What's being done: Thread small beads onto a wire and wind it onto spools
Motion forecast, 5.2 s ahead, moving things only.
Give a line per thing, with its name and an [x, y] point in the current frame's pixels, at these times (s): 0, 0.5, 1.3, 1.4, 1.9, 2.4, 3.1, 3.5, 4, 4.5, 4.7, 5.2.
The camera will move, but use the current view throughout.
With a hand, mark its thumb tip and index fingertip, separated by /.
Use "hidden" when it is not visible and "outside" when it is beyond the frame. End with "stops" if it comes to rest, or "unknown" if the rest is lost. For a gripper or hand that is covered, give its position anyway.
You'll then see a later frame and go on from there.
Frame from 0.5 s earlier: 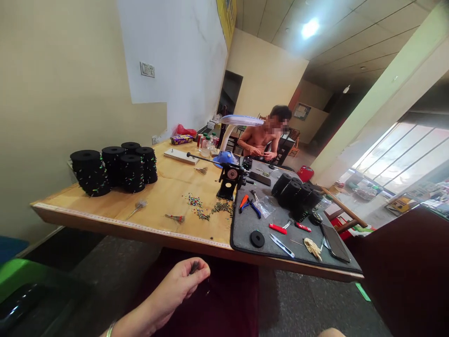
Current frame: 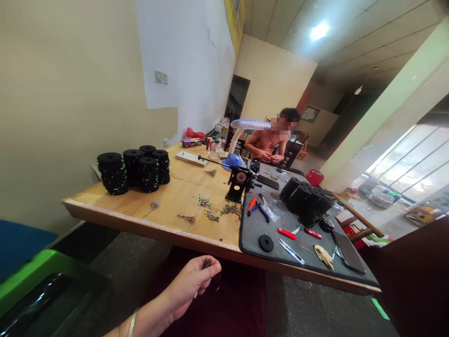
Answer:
white-stemmed bunch of beaded wires: [206, 266] [206, 265] [205, 262] [206, 264] [214, 269] [218, 275] [219, 273] [219, 277] [215, 273] [214, 273] [215, 277] [214, 282]
thin line with beads: [217, 281] [219, 282] [219, 272] [220, 271] [224, 272] [225, 271] [222, 271] [224, 272] [218, 280] [218, 281] [220, 277] [225, 273]
left hand: [223, 263]/[216, 271] [223, 264]/[217, 272] [221, 261]/[217, 269] [223, 263]/[219, 270] [222, 267]/[225, 262] [225, 268]/[217, 269] [225, 277]/[215, 278] [226, 273]/[221, 272] [224, 268]/[218, 270] [224, 270]/[219, 272] [225, 271]/[219, 274] [225, 275]/[220, 278]

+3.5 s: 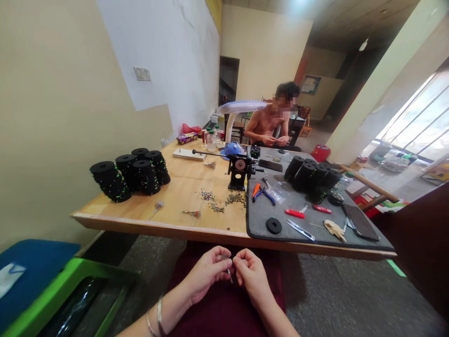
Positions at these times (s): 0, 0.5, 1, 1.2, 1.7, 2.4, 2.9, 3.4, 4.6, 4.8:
white-stemmed bunch of beaded wires: [229, 266] [224, 262] [224, 262] [225, 266] [225, 270] [222, 261] [222, 260] [212, 262] [213, 247] [212, 247]
thin line with beads: [233, 260] [228, 268] [228, 269] [230, 265] [234, 261] [234, 261] [233, 265] [234, 260] [231, 238] [230, 238]
left hand: [234, 261]/[230, 260] [232, 256]/[228, 259] [233, 258]/[228, 261] [234, 259]/[229, 262] [234, 263]/[230, 266] [233, 264]/[231, 269] [233, 253]/[232, 257] [229, 257]/[228, 256] [233, 239]/[227, 246] [232, 238]/[228, 248]
right hand: [233, 255]/[237, 263] [229, 264]/[232, 276] [227, 265]/[231, 276] [229, 261]/[232, 273] [236, 256]/[237, 263] [235, 255]/[236, 263] [232, 265]/[235, 271] [238, 256]/[240, 264] [239, 232]/[232, 233] [233, 231]/[227, 238]

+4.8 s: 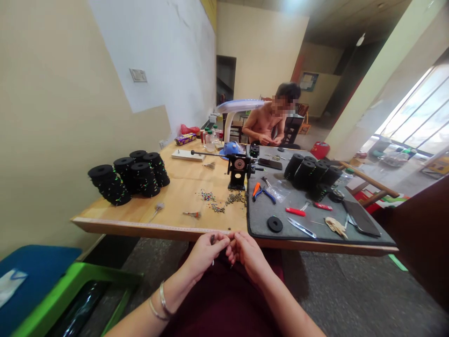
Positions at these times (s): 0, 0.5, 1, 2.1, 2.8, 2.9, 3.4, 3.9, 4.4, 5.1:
white-stemmed bunch of beaded wires: [213, 248] [210, 248] [211, 241] [157, 206] [182, 208] stops
small dark bead: [229, 229] [229, 229] [229, 229] [229, 229] [231, 239] [232, 240] [234, 248] [230, 251] stops
thin line with beads: [231, 239] [227, 240] [227, 240] [238, 247] [243, 248] [244, 247] [237, 258] [230, 260] stops
left hand: [233, 238]/[229, 248] [228, 236]/[224, 244] [229, 239]/[225, 248] [180, 205]/[186, 200] [229, 230]/[231, 232] [229, 230]/[231, 232] [233, 248]/[232, 247] [227, 248]/[229, 251] stops
right hand: [234, 232]/[228, 238] [229, 237]/[226, 246] [226, 238]/[224, 240] [237, 242]/[240, 250] [243, 243]/[244, 251] [243, 243]/[245, 252] [238, 253]/[239, 261] [228, 257]/[231, 267] stops

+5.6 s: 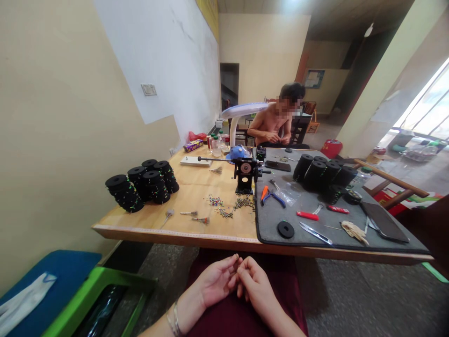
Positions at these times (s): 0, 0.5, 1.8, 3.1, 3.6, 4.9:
white-stemmed bunch of beaded wires: [191, 213] [191, 213] [191, 213] [191, 213] [191, 213] [227, 270]
thin line with beads: [239, 270] [238, 268] [242, 265] [234, 262] [242, 261] [237, 266]
left hand: [236, 256]/[240, 260] [238, 256]/[241, 260] [239, 247]/[234, 249] [232, 257]/[233, 261] [204, 225]/[209, 222] [231, 265]/[224, 265]
right hand: [237, 264]/[241, 275] [238, 262]/[241, 273] [244, 265]/[244, 273] [234, 264]/[237, 272] [239, 256]/[244, 263] [238, 259]/[241, 269]

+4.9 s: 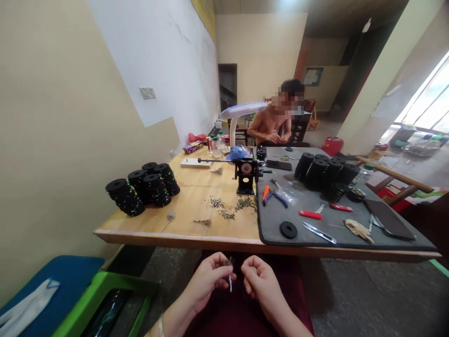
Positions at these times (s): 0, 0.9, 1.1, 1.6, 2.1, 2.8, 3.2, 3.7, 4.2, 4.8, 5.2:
white-stemmed bunch of beaded wires: [230, 272] [236, 271] [239, 271] [238, 275] [236, 277] [236, 276] [237, 275] [237, 275] [231, 269] [227, 265] [228, 266]
left hand: [234, 268]/[227, 268] [243, 275]/[235, 275] [244, 271]/[236, 270] [242, 266]/[238, 269] [240, 265]/[235, 268] [242, 267]/[238, 271] [246, 269]/[241, 274] [241, 265]/[237, 268] [242, 272]/[241, 273] [239, 258]/[238, 260] [238, 257]/[238, 259]
right hand: [241, 262]/[245, 272] [238, 267]/[242, 274] [240, 264]/[245, 272] [242, 263]/[246, 272] [238, 270]/[242, 277] [239, 264]/[244, 273] [241, 262]/[245, 270] [247, 256]/[251, 266] [245, 259]/[249, 269] [243, 276]/[248, 280] [245, 277]/[248, 280]

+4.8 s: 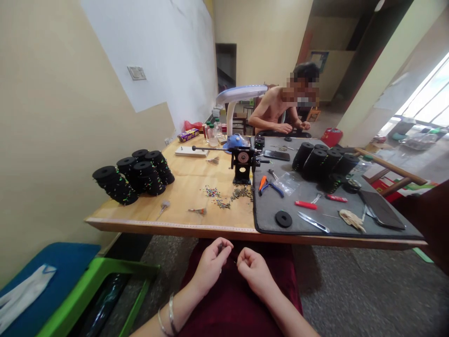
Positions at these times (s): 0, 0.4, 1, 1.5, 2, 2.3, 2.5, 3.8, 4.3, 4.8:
white-stemmed bunch of beaded wires: [222, 253] [222, 253] [223, 252] [219, 250] [230, 255] [231, 259] [232, 262] [234, 261] [229, 260] [229, 261]
thin line with beads: [236, 262] [235, 262] [239, 254] [233, 252] [240, 251] [238, 252] [237, 253] [238, 254] [235, 261] [234, 263]
left hand: [233, 246]/[233, 248] [233, 245]/[232, 247] [239, 254]/[237, 254] [233, 248]/[231, 254] [235, 252]/[234, 242] [237, 252]/[229, 251] [238, 252]/[231, 254] [239, 255]/[236, 255] [236, 250]/[231, 255] [235, 250]/[231, 256]
right hand: [237, 263]/[242, 266] [239, 264]/[242, 267] [238, 254]/[242, 261] [234, 257]/[234, 257] [241, 246]/[244, 255] [240, 247]/[243, 255] [237, 248]/[241, 256] [236, 249]/[242, 257] [234, 255]/[236, 264] [232, 257]/[234, 265]

